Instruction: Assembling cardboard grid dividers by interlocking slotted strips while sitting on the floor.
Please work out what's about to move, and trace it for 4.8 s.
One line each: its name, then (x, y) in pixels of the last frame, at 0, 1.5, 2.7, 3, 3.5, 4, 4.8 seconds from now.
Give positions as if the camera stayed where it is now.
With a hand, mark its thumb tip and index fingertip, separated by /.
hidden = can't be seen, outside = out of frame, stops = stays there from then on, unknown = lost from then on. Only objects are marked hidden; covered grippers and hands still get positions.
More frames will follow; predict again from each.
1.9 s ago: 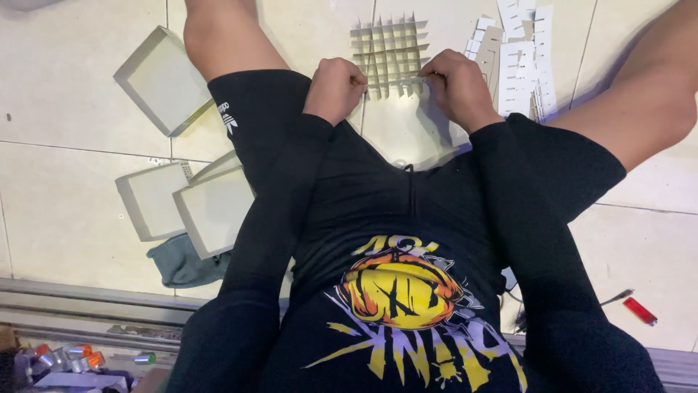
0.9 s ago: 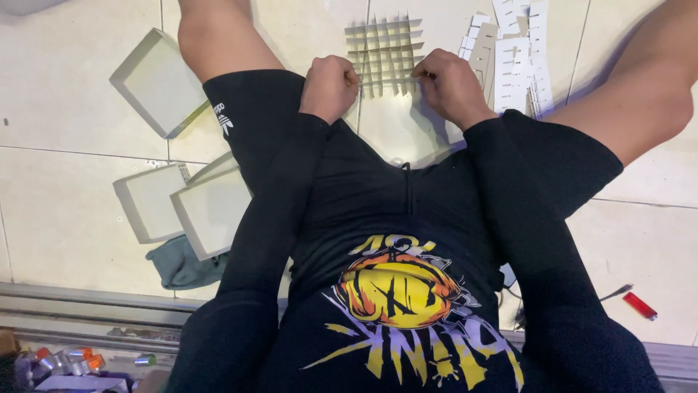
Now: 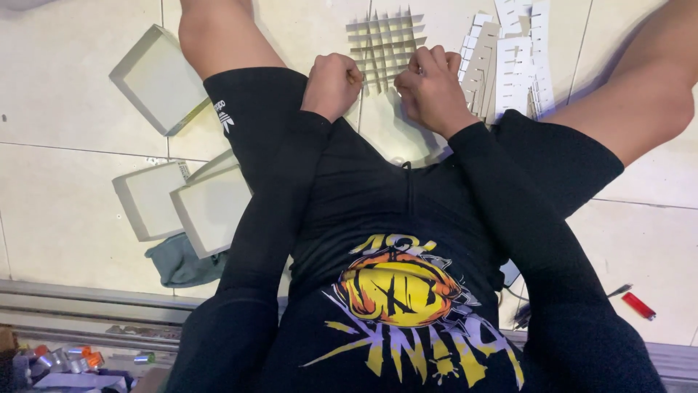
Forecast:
right hand: (409, 85)/(402, 87) (425, 73)/(423, 70) (399, 93)/(385, 87) (400, 81)/(399, 76) (398, 74)/(404, 72) (402, 73)/(404, 74) (407, 72)/(406, 72)

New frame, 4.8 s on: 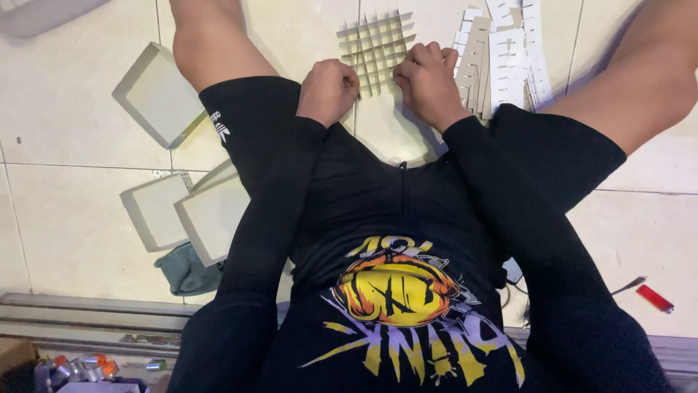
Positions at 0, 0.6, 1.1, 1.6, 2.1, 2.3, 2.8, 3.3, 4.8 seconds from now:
cardboard grid divider: (376, 52) (376, 56) (349, 55) (381, 46) (468, 14) (472, 7) outside (404, 63) (392, 63)
shallow grey cardboard box: hidden hidden hidden outside outside outside outside (381, 43) (389, 52)
left hand: (349, 84)/(356, 90) (341, 109)/(344, 104) (354, 97)/(362, 91) outside outside outside (354, 12)/(357, 26) (344, 57)/(337, 68) (225, 21)/(190, 3)
right hand: (399, 71)/(398, 71) (430, 23)/(411, 3) (366, 94)/(371, 72) (408, 75)/(407, 63) (457, 41)/(456, 34) (459, 36)/(459, 25) (484, 19)/(491, 7) (414, 93)/(416, 82) (424, 117)/(433, 102)

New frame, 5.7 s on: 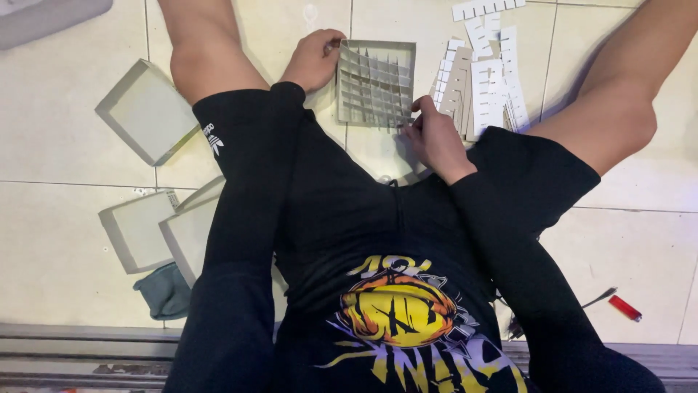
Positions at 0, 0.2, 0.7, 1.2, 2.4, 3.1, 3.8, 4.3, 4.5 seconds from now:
left hand: (335, 47)/(344, 37) (341, 52)/(343, 40) (347, 60)/(341, 41) (361, 98)/(339, 35) (339, 100)/(338, 99) (335, 93)/(338, 98) (341, 107)/(341, 106) (358, 118)/(354, 103) (354, 116)/(353, 102)
right hand: (408, 127)/(413, 115) (403, 118)/(410, 102) (406, 118)/(416, 101) (389, 110)/(389, 99) (365, 93)/(366, 93) (370, 95)/(371, 95) (364, 107)/(366, 109) stops

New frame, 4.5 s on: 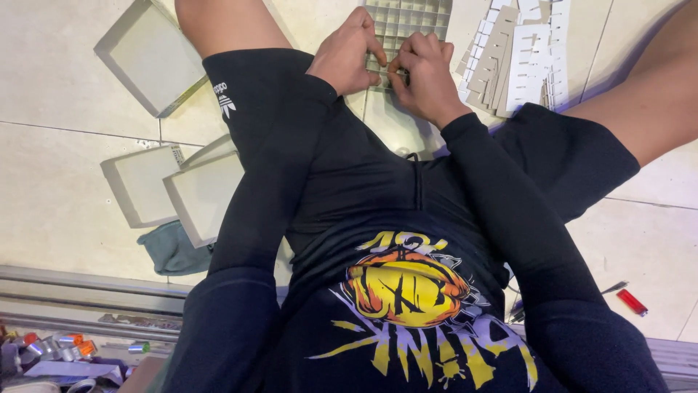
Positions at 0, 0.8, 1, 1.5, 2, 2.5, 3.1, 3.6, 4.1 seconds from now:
cardboard grid divider: (402, 39) (397, 43) (394, 40) (408, 38) (399, 49) outside outside outside hidden
shallow grey cardboard box: (402, 39) (398, 43) (398, 40) (411, 39) (403, 53) outside outside outside outside
left hand: (380, 81)/(381, 65) (370, 26)/outside (369, 35)/outside (387, 52)/outside (390, 59)/(367, 44) (439, 8)/outside outside (553, 11)/outside (511, 77)/(503, 30)
right hand: (392, 74)/(393, 75) (419, 40)/outside (392, 54)/(417, 4) (457, 18)/outside (422, 109)/(441, 63) (492, 69)/(517, 12) outside outside outside

